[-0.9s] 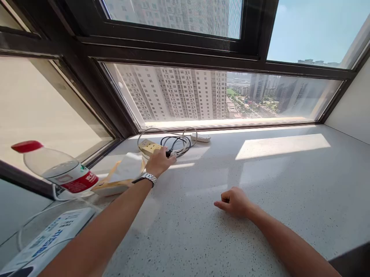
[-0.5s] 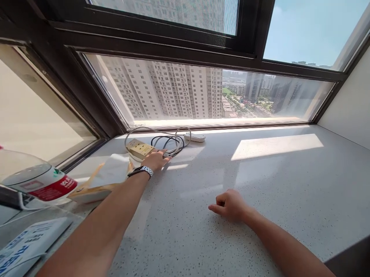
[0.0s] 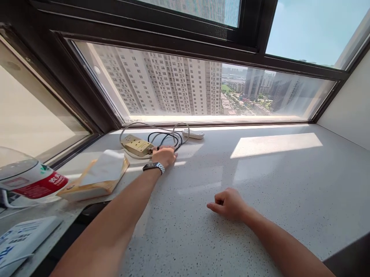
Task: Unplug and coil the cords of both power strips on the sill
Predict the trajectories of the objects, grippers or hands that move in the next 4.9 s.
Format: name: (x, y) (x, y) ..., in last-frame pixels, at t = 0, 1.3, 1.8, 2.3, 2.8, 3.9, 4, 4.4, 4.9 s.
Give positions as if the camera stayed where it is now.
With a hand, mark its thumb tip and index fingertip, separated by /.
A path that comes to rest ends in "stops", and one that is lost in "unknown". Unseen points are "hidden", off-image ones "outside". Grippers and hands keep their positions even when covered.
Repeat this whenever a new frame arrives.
yellow power strip with black cord: (138, 145) (160, 149) (160, 149) (159, 148) (161, 148) stops
white power strip with gray cord: (194, 135) (194, 134) (194, 133) (194, 134) (193, 133) (193, 134) (194, 133) (193, 132) (208, 121)
left hand: (175, 154)/(174, 151) (184, 161)/(183, 149) (194, 162)/(190, 157) (187, 152)/(186, 152) (185, 153)/(187, 155) (138, 119)/(130, 132) (141, 106)/(120, 116) (185, 95)/(163, 98) (209, 127)/(199, 128)
right hand: (208, 206)/(223, 209) (199, 157)/(196, 153) (200, 161)/(203, 159) (206, 162)/(203, 147) (232, 144)/(244, 154) (242, 162)/(248, 166) (241, 162)/(245, 165) (224, 163)/(224, 158) (199, 111)/(203, 126)

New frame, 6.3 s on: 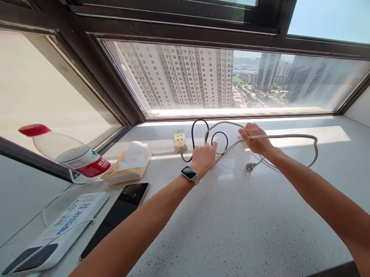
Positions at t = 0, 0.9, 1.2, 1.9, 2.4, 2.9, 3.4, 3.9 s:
white power strip with gray cord: (254, 138) (246, 131) (245, 134) (248, 138) stops
left hand: (220, 156)/(215, 146) (208, 157)/(216, 148) (222, 145)/(218, 139) (217, 153)/(212, 151) (217, 153)/(220, 146) (216, 129)/(214, 136) (203, 123)/(201, 124) (210, 162)/(214, 165)
right hand: (239, 129)/(246, 143) (232, 123)/(231, 129) (234, 127)/(230, 130) (252, 110)/(249, 118) (262, 105)/(257, 115) (263, 110)/(263, 120) (241, 116)/(241, 122) (234, 123)/(233, 131)

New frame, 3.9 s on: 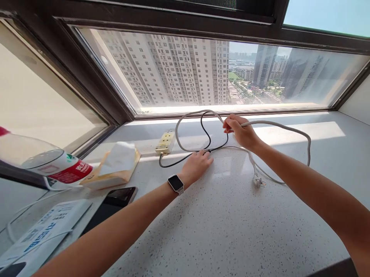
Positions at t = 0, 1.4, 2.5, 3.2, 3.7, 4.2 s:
yellow power strip with black cord: (165, 142) (165, 139) (155, 140) stops
white power strip with gray cord: (242, 137) (244, 137) (246, 137) (238, 139) (248, 145) (276, 145)
left hand: (203, 162)/(208, 164) (194, 141)/(193, 139) (231, 200)/(236, 200) (242, 208)/(246, 207) (258, 235)/(255, 205) (225, 195)/(225, 192)
right hand: (227, 120)/(226, 129) (250, 192)/(256, 172) (287, 196)/(278, 204) (246, 145)/(250, 139) (254, 152)/(259, 147) (273, 145)/(280, 141)

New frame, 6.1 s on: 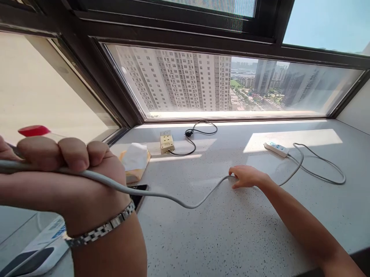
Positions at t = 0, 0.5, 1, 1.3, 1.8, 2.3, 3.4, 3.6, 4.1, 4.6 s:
right hand: (233, 190)/(229, 175) (245, 183)/(245, 179) (245, 151)/(242, 151) (244, 153)/(261, 166) (295, 155)/(276, 172) (275, 142)/(265, 148) (231, 157)/(234, 170) (243, 143)/(242, 155) (278, 128)/(280, 140) (256, 141)/(256, 152)

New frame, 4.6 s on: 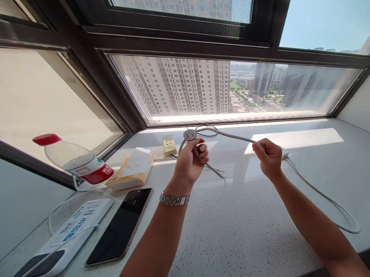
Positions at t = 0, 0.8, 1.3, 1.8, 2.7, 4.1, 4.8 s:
white power strip with gray cord: (280, 152) (273, 149) (277, 147) (279, 145) (279, 145) (266, 158) (255, 188)
left hand: (198, 139)/(199, 142) (74, 129)/(78, 155) unknown
right hand: (255, 142)/(256, 153) (245, 182)/(242, 187) (245, 193)/(249, 194) (250, 143)/(254, 148) (250, 156)/(232, 149) (240, 170)/(250, 171) (252, 141)/(245, 145)

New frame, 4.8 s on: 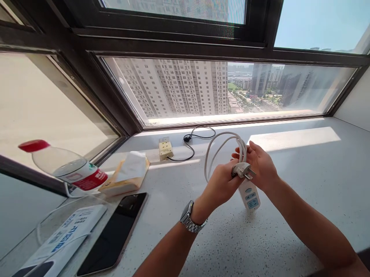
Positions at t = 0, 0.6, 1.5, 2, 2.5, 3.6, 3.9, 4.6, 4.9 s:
yellow power strip with black cord: (165, 148) (165, 148) (165, 148) (165, 148) (165, 148) (173, 153) (175, 151) (177, 146) (176, 151)
white power strip with gray cord: (249, 192) (238, 192) (313, 153) (322, 158) stops
left hand: (245, 172)/(240, 179) (235, 171)/(237, 172) (249, 173)/(249, 170) (227, 190)/(228, 190) (223, 195)/(224, 195) (193, 152)/(192, 153) (209, 149)/(207, 147) (208, 139)/(201, 146) (210, 147)/(204, 145)
right hand: (248, 142)/(241, 147) (238, 150)/(229, 149) (278, 132)/(283, 139) (281, 149)/(284, 144) (284, 146)/(288, 147) (231, 180)/(233, 187) (229, 179)/(233, 187) stops

